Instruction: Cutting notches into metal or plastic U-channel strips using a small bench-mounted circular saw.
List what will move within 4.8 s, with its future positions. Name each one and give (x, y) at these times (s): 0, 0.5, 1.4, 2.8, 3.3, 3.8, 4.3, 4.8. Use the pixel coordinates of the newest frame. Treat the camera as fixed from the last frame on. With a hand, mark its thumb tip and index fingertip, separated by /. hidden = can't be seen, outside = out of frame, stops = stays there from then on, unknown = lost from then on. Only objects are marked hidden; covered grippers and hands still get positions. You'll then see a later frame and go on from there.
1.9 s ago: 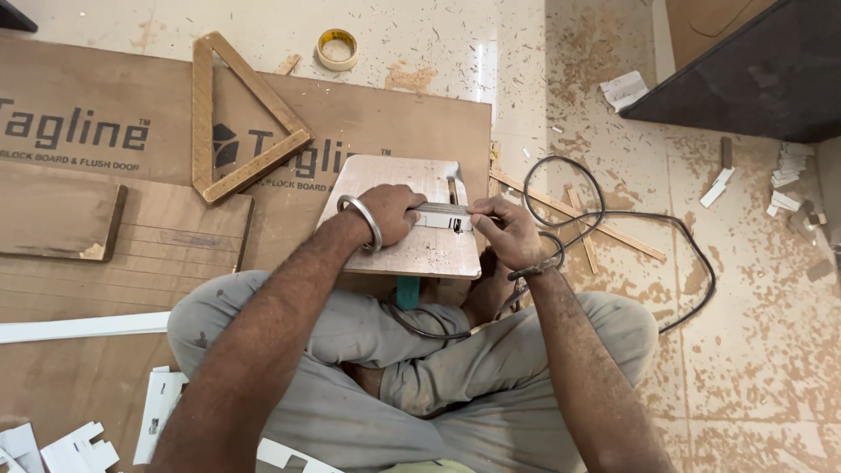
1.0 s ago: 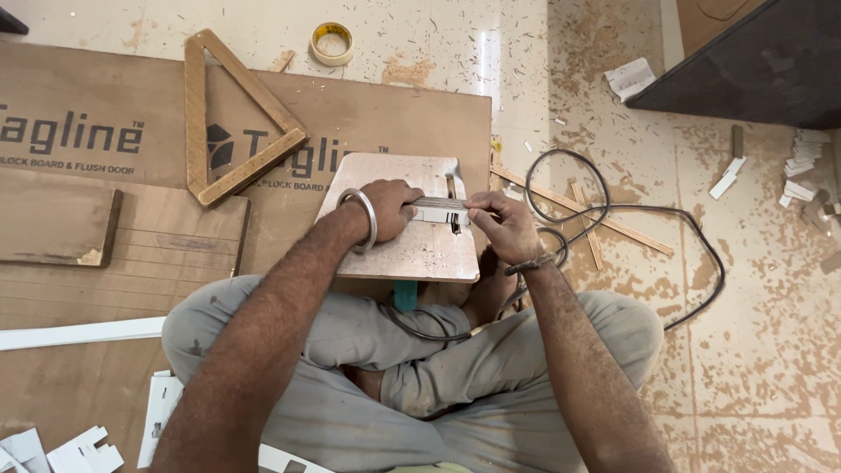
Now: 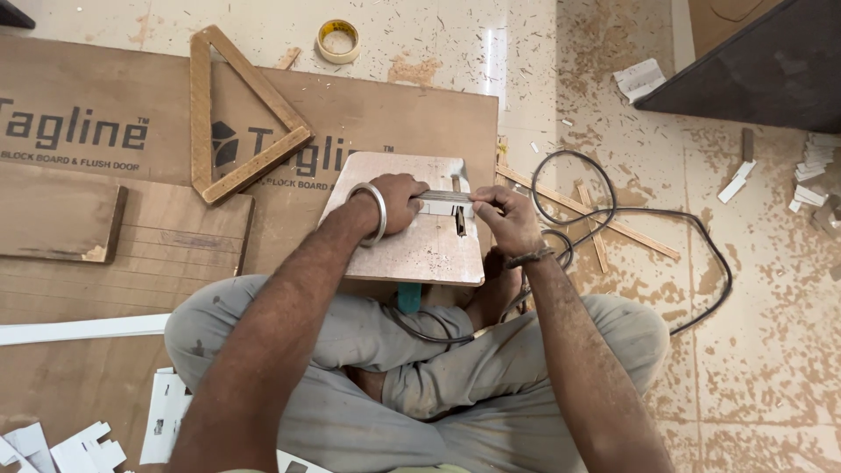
stack of white notched strips: (439, 202) (439, 199) (439, 195) (440, 203) (441, 205) (443, 212) (454, 215) (485, 210)
left hand: (420, 205)/(424, 194) (419, 202)/(425, 194) (419, 197)/(426, 187) (421, 205)/(427, 190) (423, 208)/(429, 196) (424, 214)/(430, 204) (432, 218)/(435, 209) (456, 214)/(462, 202)
right hand: (477, 207)/(475, 199) (476, 204)/(475, 200) (474, 199)/(472, 195) (476, 206)/(475, 203) (478, 209)/(477, 206) (480, 217)/(477, 212) (499, 219)/(495, 214) (546, 211)/(538, 192)

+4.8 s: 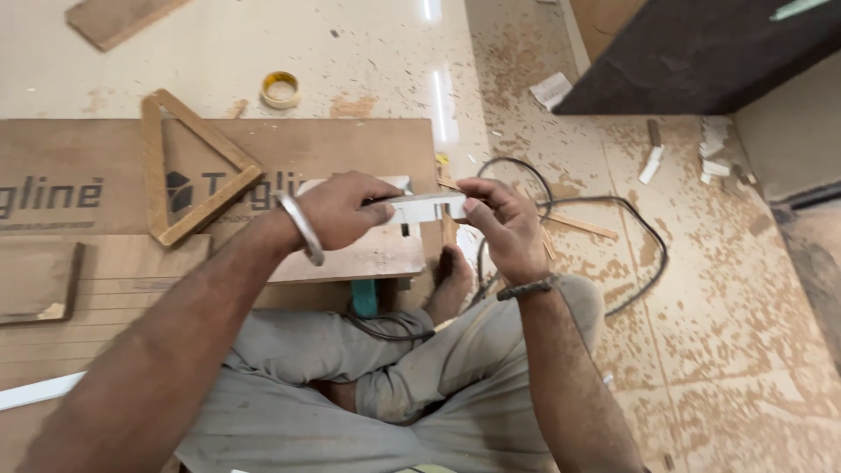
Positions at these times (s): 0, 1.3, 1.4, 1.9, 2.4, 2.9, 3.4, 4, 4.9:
stack of white notched strips: (418, 208) (393, 199) (393, 199) (388, 197) (386, 201) stops
left hand: (391, 213)/(398, 204) (379, 201)/(380, 198) (377, 200)/(379, 197) (372, 199)/(376, 198) (369, 201)/(374, 197) stops
right hand: (471, 201)/(463, 186) (420, 197)/(420, 184) (420, 197)/(418, 186) (415, 198)/(412, 191) (416, 200)/(413, 196) (416, 201)/(413, 198) (418, 201)/(414, 198) (419, 203)/(416, 199) (421, 206)/(419, 204)

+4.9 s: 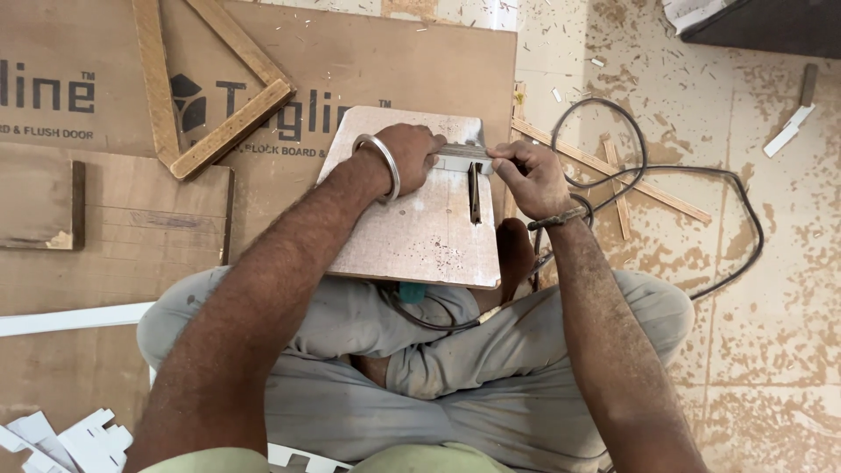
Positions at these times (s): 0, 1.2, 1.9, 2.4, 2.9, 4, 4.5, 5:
stack of white notched strips: (456, 156) (462, 164) (466, 170) (468, 175) (471, 174) (465, 165) (463, 160) (458, 155)
left hand: (433, 160)/(437, 146) (439, 166)/(446, 157) (445, 170)/(449, 162) (447, 175)/(452, 165) (447, 174)/(451, 166) (443, 167)/(450, 152) (439, 162)/(449, 148) (438, 157)/(448, 143)
right hand: (498, 163)/(495, 158) (503, 173)/(501, 166) (507, 180)/(506, 172) (510, 186)/(507, 177) (512, 187)/(508, 177) (506, 177)/(503, 167) (504, 174)/(501, 163) (500, 165)/(497, 157)

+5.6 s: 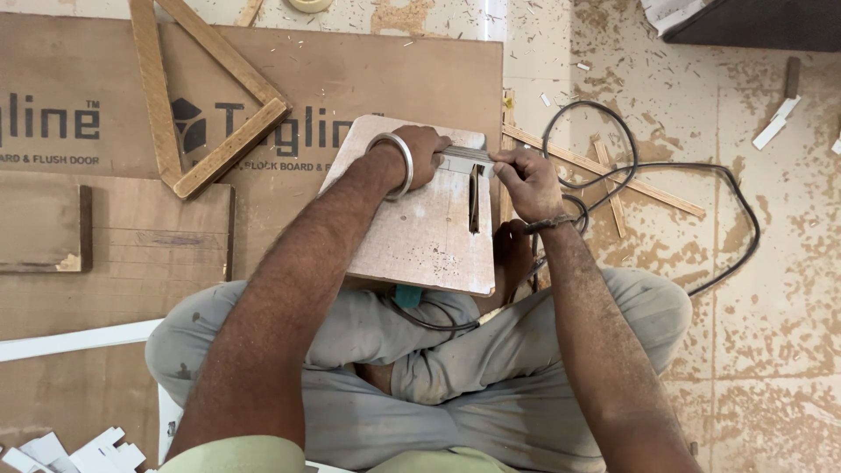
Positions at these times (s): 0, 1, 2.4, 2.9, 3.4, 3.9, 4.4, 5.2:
stack of white notched strips: (459, 159) (462, 161) (463, 165) (465, 166) (468, 171) stops
left hand: (439, 160)/(447, 148) (441, 162)/(447, 151) (443, 164)/(449, 156) (446, 165)/(455, 153) (447, 171)/(455, 159) stops
right hand: (497, 166)/(494, 159) (498, 170)/(496, 161) (501, 172)/(497, 164) (503, 175)/(500, 168) (507, 181)/(504, 173) stops

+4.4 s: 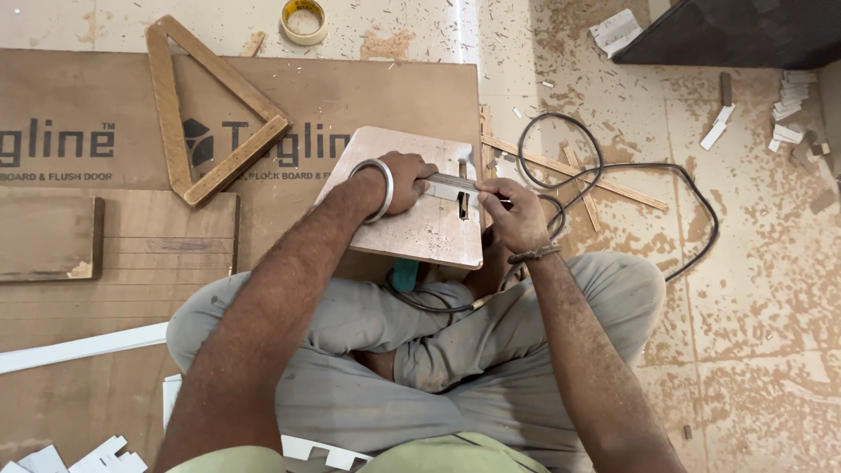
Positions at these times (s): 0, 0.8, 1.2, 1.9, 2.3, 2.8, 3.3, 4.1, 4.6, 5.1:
stack of white notched strips: (445, 187) (445, 187) (446, 188) (450, 183) (448, 174) (464, 139) (519, 192) outside (260, 464) (244, 413)
circular saw with plywood table top: (401, 197) (401, 197) (401, 197) (401, 197) (401, 197) (401, 197) (401, 197) (401, 197) (401, 197) (399, 278)
left hand: (426, 186)/(433, 175) (427, 187)/(432, 177) (428, 187)/(436, 175) (430, 182)/(439, 170) (429, 172)/(437, 164) (436, 137)/(442, 136) (501, 190)/(499, 208) outside outside/(292, 451) (235, 430)/(274, 408)
right hand: (484, 197)/(481, 187) (483, 197)/(481, 188) (484, 196)/(482, 187) (488, 193)/(485, 186) (483, 179)/(479, 173) (517, 137)/(505, 126) (590, 155)/(562, 175) outside (394, 435)/(418, 378) (391, 332)/(408, 323)

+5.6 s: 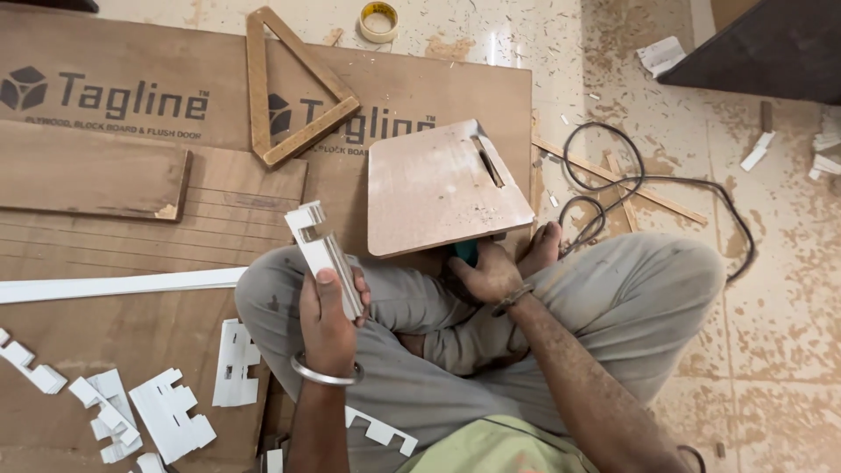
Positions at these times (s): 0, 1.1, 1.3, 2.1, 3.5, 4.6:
stack of white notched strips: (325, 260) (396, 262) (494, 335) (534, 444) (545, 432) (575, 417)
circular saw with plywood table top: (440, 189) (445, 234) stops
left hand: (318, 267)/(349, 273) (398, 266)/(406, 268) (486, 348)/(475, 343) (533, 456)/(512, 438) (553, 432)/(542, 457) (561, 431)/(549, 406)
right hand: (455, 262)/(470, 245) (466, 319)/(465, 297) (546, 344)/(543, 335) (543, 463)/(528, 427) (570, 389)/(558, 397) (585, 432)/(589, 413)

